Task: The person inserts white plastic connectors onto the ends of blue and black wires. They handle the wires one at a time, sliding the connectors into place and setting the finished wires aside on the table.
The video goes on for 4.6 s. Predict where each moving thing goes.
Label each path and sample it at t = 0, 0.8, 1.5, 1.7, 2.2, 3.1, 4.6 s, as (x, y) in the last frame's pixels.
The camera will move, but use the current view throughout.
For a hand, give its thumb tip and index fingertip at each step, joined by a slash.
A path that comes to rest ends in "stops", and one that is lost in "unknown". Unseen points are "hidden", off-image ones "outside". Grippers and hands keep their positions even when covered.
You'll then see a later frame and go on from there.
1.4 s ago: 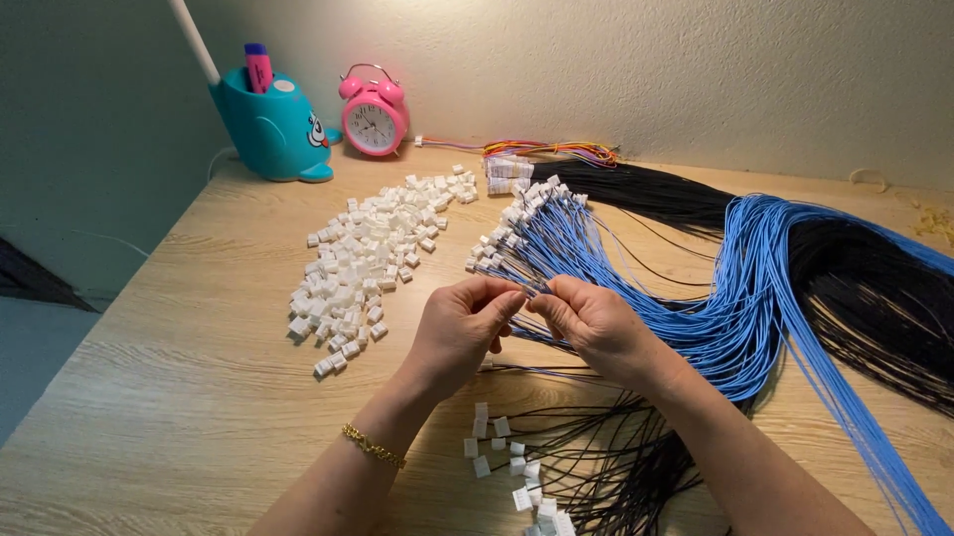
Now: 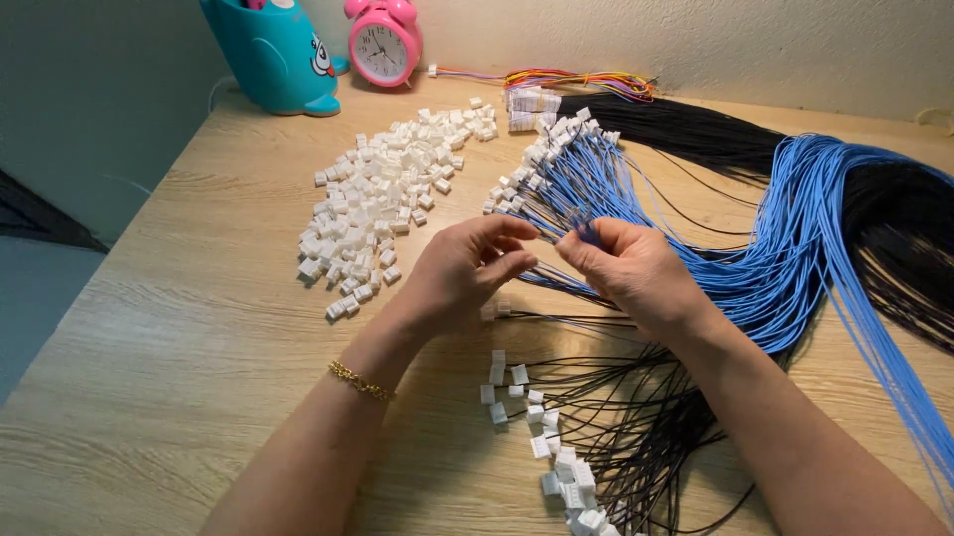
black wire with white connector: (534, 253) (501, 238) (501, 238) (501, 238) hidden hidden hidden
black wire with white connector: (510, 313) (525, 311) (508, 313) (506, 313) (526, 270) (528, 269) (501, 244)
left hand: (531, 256)/(538, 233) (510, 316)/(515, 296) (500, 289)/(497, 264) (495, 323)/(492, 299) (526, 275)/(522, 251) (520, 271)/(527, 254) (501, 256)/(502, 220)
right hand: (561, 235)/(577, 264) (563, 238)/(572, 246) (537, 279)/(538, 288) (542, 277)/(542, 282) (548, 262)/(551, 262) (553, 278)/(558, 275) (534, 266)/(547, 302)

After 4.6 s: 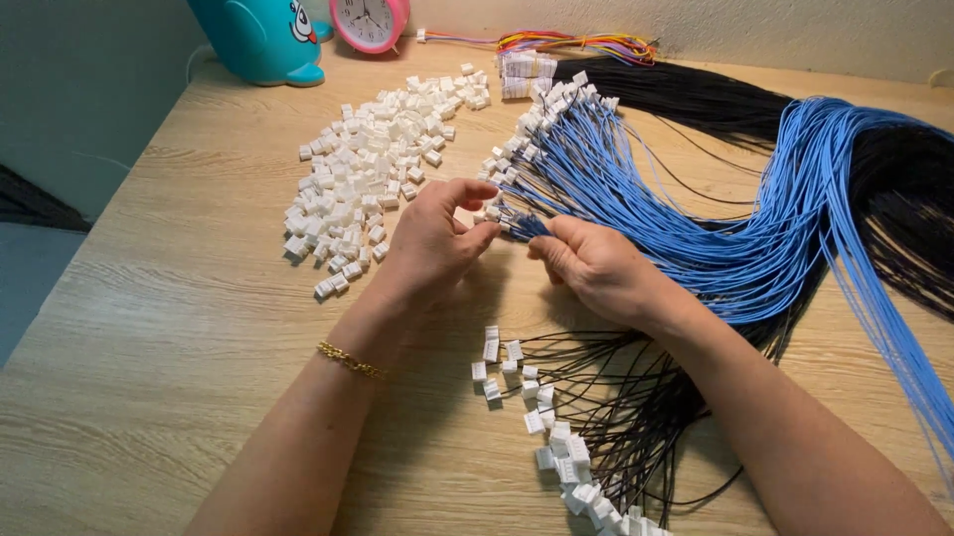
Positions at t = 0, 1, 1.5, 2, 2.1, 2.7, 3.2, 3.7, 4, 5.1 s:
bunch of blue wires: (742, 265) (751, 263) (750, 262) (748, 259) (745, 258) (752, 258) (760, 253) (760, 255) (764, 254) (773, 260)
black wire with white connector: hidden (531, 280) (530, 247) (538, 250) (540, 253) (540, 258) (532, 283) hidden hidden hidden
left hand: (496, 229)/(496, 191) (509, 273)/(517, 263) (520, 234)/(527, 217) (527, 218)/(526, 215) (525, 220)/(527, 219) (527, 224)/(527, 219) (515, 267)/(530, 243) (553, 330)/(557, 328) (576, 341)/(573, 330) (599, 315)/(578, 312)
right hand: (530, 237)/(544, 275) (548, 214)/(547, 226) (534, 226)/(555, 264) (536, 230)/(551, 254) (526, 219)/(538, 237) (544, 224)/(560, 239) (599, 169)/(598, 190) (596, 170)/(597, 195) (587, 174)/(590, 200) (589, 178)/(588, 207)

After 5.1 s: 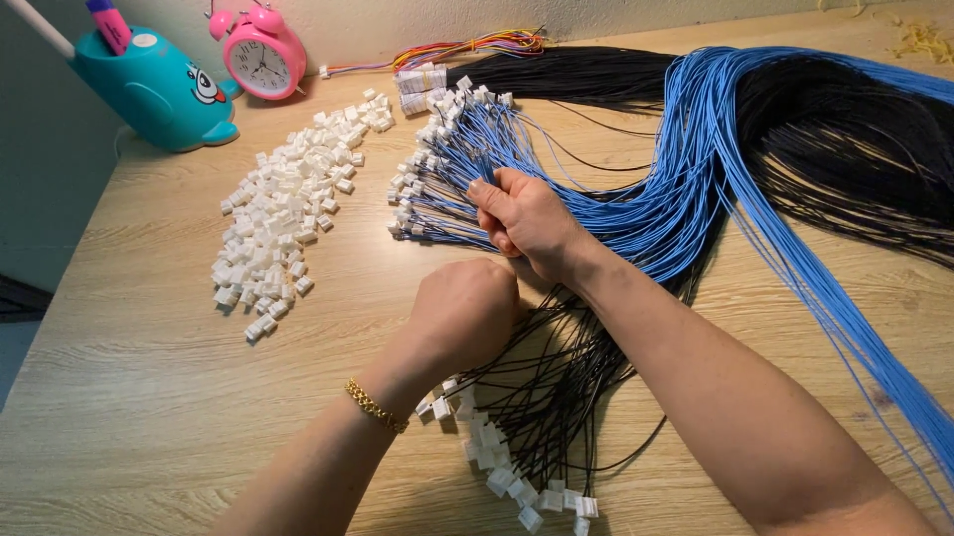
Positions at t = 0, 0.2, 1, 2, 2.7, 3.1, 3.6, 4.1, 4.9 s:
bunch of blue wires: (653, 220) (653, 219) (653, 223) (655, 222) (655, 222) (654, 220) (650, 227) (625, 225) (629, 225)
black wire with white connector: hidden hidden hidden hidden hidden (510, 305) (428, 256) (426, 250) (420, 252)
left hand: (515, 303)/(500, 304) (517, 297)/(507, 298) (470, 369)/(461, 377) (544, 304)/(520, 314) (555, 318)/(529, 324) (502, 307)/(500, 337) (404, 252)/(404, 251) (409, 234)/(415, 220) (402, 230)/(412, 217)
right hand: (472, 179)/(478, 205) (473, 177)/(479, 202) (472, 180)/(476, 200) (476, 185)/(478, 201) (474, 182)/(477, 203) (473, 177)/(477, 198) (467, 197)/(480, 217) (429, 222)/(438, 236) (442, 227)/(450, 237)

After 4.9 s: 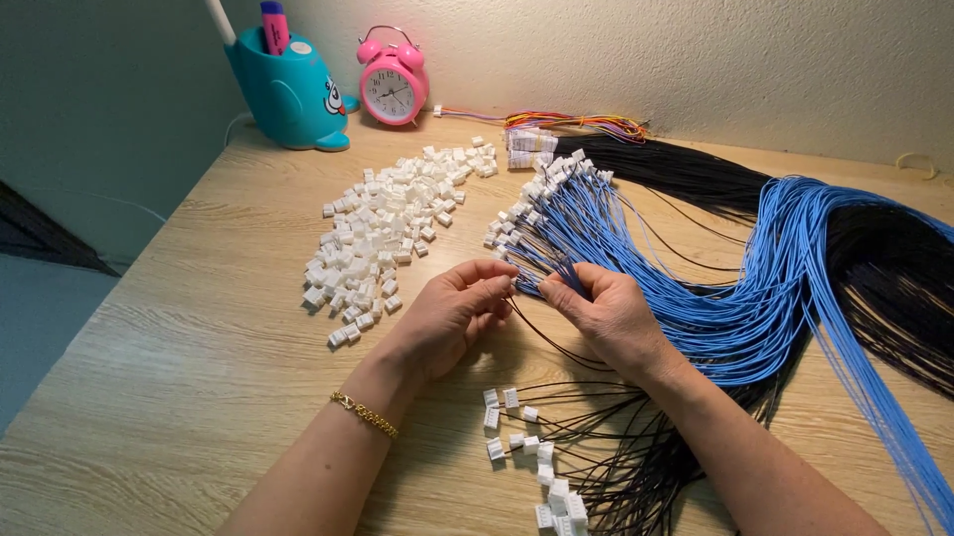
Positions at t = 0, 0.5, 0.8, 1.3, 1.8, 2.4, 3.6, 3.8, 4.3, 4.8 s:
black wire with white connector: (516, 301) (525, 300) (521, 293) stops
left hand: (507, 277)/(514, 266) (516, 291)/(528, 273) (512, 279)/(523, 266) (511, 274)/(525, 265) (516, 282)/(528, 276) (510, 283)/(523, 271) (512, 280)/(523, 272) (514, 283)/(525, 277) (522, 283)/(536, 278) (517, 282)/(527, 278)

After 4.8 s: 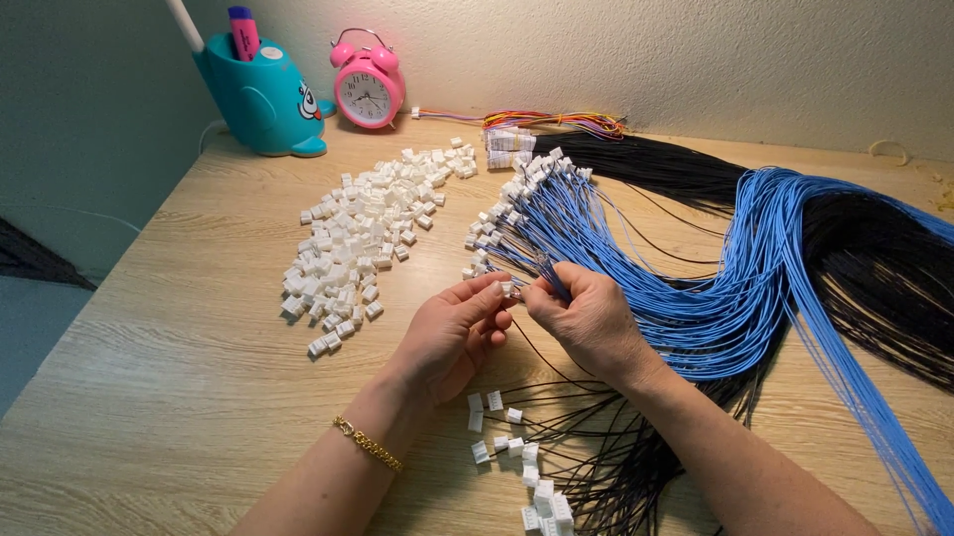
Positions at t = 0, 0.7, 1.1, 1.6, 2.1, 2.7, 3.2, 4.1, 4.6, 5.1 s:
black wire with white connector: (508, 290) (513, 294) (486, 278) hidden hidden hidden hidden hidden hidden hidden
black wire with white connector: hidden hidden (481, 315) (506, 317) (505, 314) (506, 315) (498, 320) (495, 312) (506, 315) (514, 321)
left hand: (498, 285)/(508, 280) (506, 287)/(509, 280) (479, 273)/(480, 266) (504, 266)/(508, 267) (504, 267)/(509, 265) (500, 264)/(510, 262) (508, 277)/(516, 290) (499, 270)/(503, 279) (487, 268)/(497, 259) (495, 272)/(509, 262)
right hand: (527, 295)/(536, 306) (521, 292)/(530, 303) (533, 263)/(527, 273) (514, 286)/(517, 314) (518, 292)/(518, 316) (516, 296)/(517, 305) (512, 315)/(512, 322) (514, 298)/(517, 300) (525, 283)/(528, 293) (528, 280)/(529, 299)

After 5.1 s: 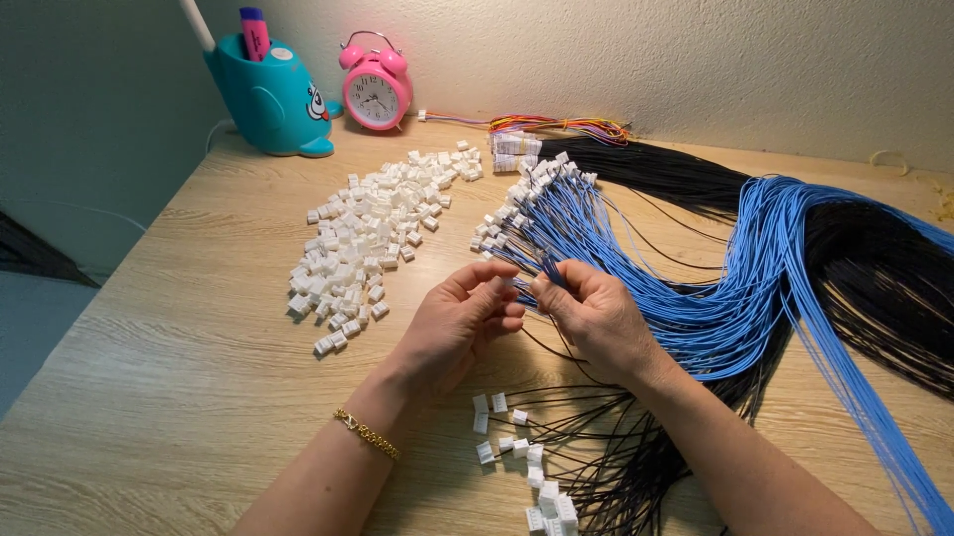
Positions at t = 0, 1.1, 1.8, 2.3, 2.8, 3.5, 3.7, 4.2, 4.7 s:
black wire with white connector: (522, 325) (514, 289) (518, 289) (496, 306) (512, 327) (495, 300) (495, 300) hidden hidden
black wire with white connector: hidden (504, 401) (504, 401) (504, 401) (504, 401) (514, 396) (517, 334) (520, 318) (504, 293)
left hand: (502, 277)/(516, 266) (505, 283)/(506, 269) (514, 285)/(509, 270) (498, 266)/(493, 246) (517, 282)/(517, 276) (505, 416)/(499, 398) (512, 338)/(510, 332) (509, 289)/(504, 288) (497, 285)/(509, 277)
right hand: (535, 285)/(536, 304) (535, 292)/(545, 310) (531, 285)/(532, 307) (534, 283)/(527, 297) (533, 286)/(536, 297) (537, 277)/(543, 280) (533, 282)/(534, 289) (529, 294)/(532, 299) (529, 296)/(539, 304)

